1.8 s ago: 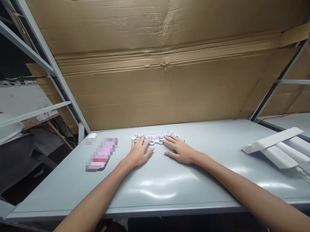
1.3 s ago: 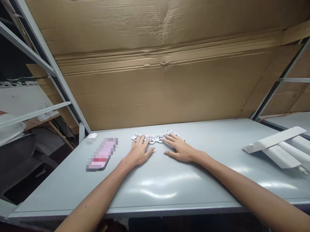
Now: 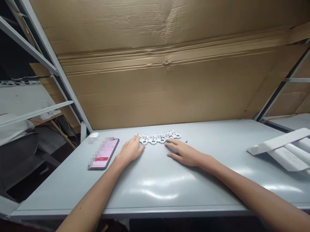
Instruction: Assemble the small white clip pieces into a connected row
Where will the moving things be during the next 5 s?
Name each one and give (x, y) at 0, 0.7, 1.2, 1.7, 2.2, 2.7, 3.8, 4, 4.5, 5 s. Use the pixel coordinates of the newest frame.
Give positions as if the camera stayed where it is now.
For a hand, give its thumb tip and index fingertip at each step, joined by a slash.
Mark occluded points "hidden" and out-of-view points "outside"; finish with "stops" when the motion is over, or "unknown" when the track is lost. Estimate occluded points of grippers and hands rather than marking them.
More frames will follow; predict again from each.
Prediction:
white plastic ring clip: (138, 137) (136, 141) (158, 148) (164, 152) (163, 152) (163, 153) (144, 135) (133, 136) (138, 138) (139, 138)
tiny red part: hidden hidden hidden hidden hidden (177, 132) (178, 133) (181, 136) (186, 139) hidden
left hand: (144, 144)/(140, 137) (136, 145)/(137, 144) (161, 154)/(160, 144) (166, 159)/(164, 150) (166, 158)/(161, 153) (164, 159)/(164, 150) (146, 138)/(146, 127) (134, 138)/(133, 130) (136, 142)/(139, 134) (138, 141)/(140, 134)
right hand: (167, 155)/(163, 148) (168, 155)/(163, 142) (168, 154)/(163, 143) (168, 151)/(165, 153) (167, 150)/(163, 153) (174, 133)/(172, 134) (179, 135)/(176, 136) (184, 138)/(181, 140) (184, 140)/(186, 144) (186, 140)/(185, 134)

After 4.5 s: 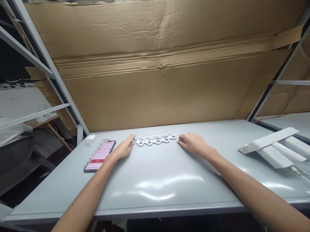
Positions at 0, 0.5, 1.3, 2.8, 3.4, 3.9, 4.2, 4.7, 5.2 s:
white plastic ring clip: (140, 141) (140, 141) (141, 140) (155, 153) (157, 155) stops
tiny red part: hidden hidden hidden hidden (160, 152) (160, 146) (167, 136) (169, 133) (170, 130)
left hand: (132, 143)/(135, 135) (134, 142)/(137, 136) (141, 145)/(141, 136) (158, 162)/(156, 150) stops
right hand: (179, 141)/(181, 145) (181, 140)/(180, 135) (161, 159)/(156, 154) (161, 155)/(158, 153) (162, 152)/(159, 156) (163, 145)/(161, 148) (167, 137)/(166, 139) (175, 137)/(170, 133) (173, 139)/(171, 130)

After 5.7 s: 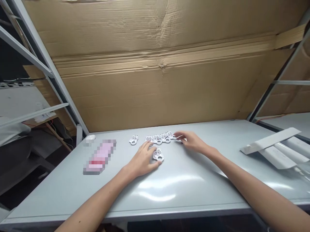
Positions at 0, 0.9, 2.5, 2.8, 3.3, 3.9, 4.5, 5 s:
white plastic ring clip: (158, 155) (141, 143) (142, 140) stops
white plastic ring clip: (150, 139) (150, 139) (150, 139) (150, 139) (150, 144) (155, 153) (162, 155) (161, 155)
tiny red part: (175, 134) (183, 140) stops
left hand: (160, 162)/(158, 151) (143, 148)/(143, 140) (142, 145)/(143, 141) (143, 145)/(144, 138) (155, 154)/(158, 151) (154, 157)/(153, 149) (161, 161)/(160, 153) (160, 161)/(159, 154)
right hand: (182, 139)/(173, 137) (166, 154)/(160, 150) (166, 156)/(161, 155) (166, 156)/(161, 155) (166, 156)/(160, 154) (165, 153)/(159, 151) (164, 153)/(161, 156) (168, 137)/(166, 140)

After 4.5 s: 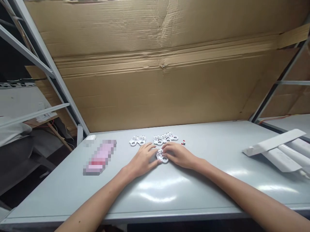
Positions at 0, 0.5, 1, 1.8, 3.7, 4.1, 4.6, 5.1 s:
white plastic ring clip: (162, 157) (162, 156) (161, 156) (157, 154) (150, 145) (150, 141) stops
tiny red part: hidden (168, 136) (170, 134) (170, 134) (181, 143) stops
left hand: (161, 162)/(161, 153) (160, 162)/(159, 155) (160, 161)/(158, 155) (156, 158)/(155, 149) (154, 159)/(154, 152) (156, 156)/(154, 145) (145, 146)/(141, 136) (146, 147)/(144, 140)
right hand: (164, 154)/(161, 157) (168, 138)/(167, 141) (170, 140)/(167, 137) (174, 134)/(170, 135) unknown

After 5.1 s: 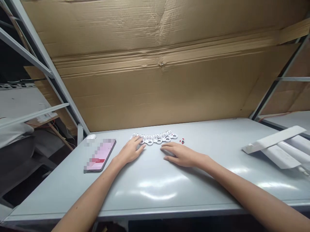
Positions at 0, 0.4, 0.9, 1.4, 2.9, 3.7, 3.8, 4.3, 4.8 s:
white plastic ring clip: (158, 139) (158, 139) (158, 139) (158, 147) (163, 151) stops
tiny red part: hidden hidden hidden hidden (163, 143) (168, 136) stops
left hand: (145, 145)/(144, 139) (147, 149)/(144, 141) (154, 153)/(153, 143) (153, 152)/(152, 142) (159, 159)/(163, 154) stops
right hand: (165, 158)/(160, 154) (165, 158)/(160, 154) (161, 159)/(157, 147) (164, 155)/(159, 154) (165, 143)/(163, 146) (170, 137)/(168, 137) (169, 138)/(167, 139) stops

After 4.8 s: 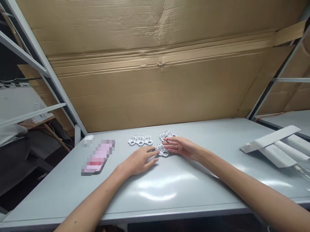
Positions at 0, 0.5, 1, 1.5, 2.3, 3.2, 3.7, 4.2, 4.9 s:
white plastic ring clip: (162, 151) (162, 151) (163, 151) (160, 145) (156, 140) stops
white plastic ring clip: (163, 137) (163, 137) (163, 137) (163, 137) (163, 137) (165, 141) (166, 143) (167, 142) (160, 152)
tiny red part: (166, 139) (180, 130) (181, 136) stops
left hand: (157, 160)/(161, 154) (157, 160)/(161, 153) (164, 170)/(169, 157) (161, 163)/(163, 151) (159, 157)/(158, 145) (143, 146)/(141, 139) (146, 149)/(145, 143) (147, 152)/(140, 142) (149, 152)/(144, 142)
right hand: (167, 139)/(164, 140) (180, 133)/(178, 133) (183, 137)/(181, 141) (166, 153)/(162, 152) (160, 159)/(156, 146) (165, 150)/(164, 150) (166, 149)/(162, 141) (166, 148)/(163, 141) (164, 150)/(159, 148)

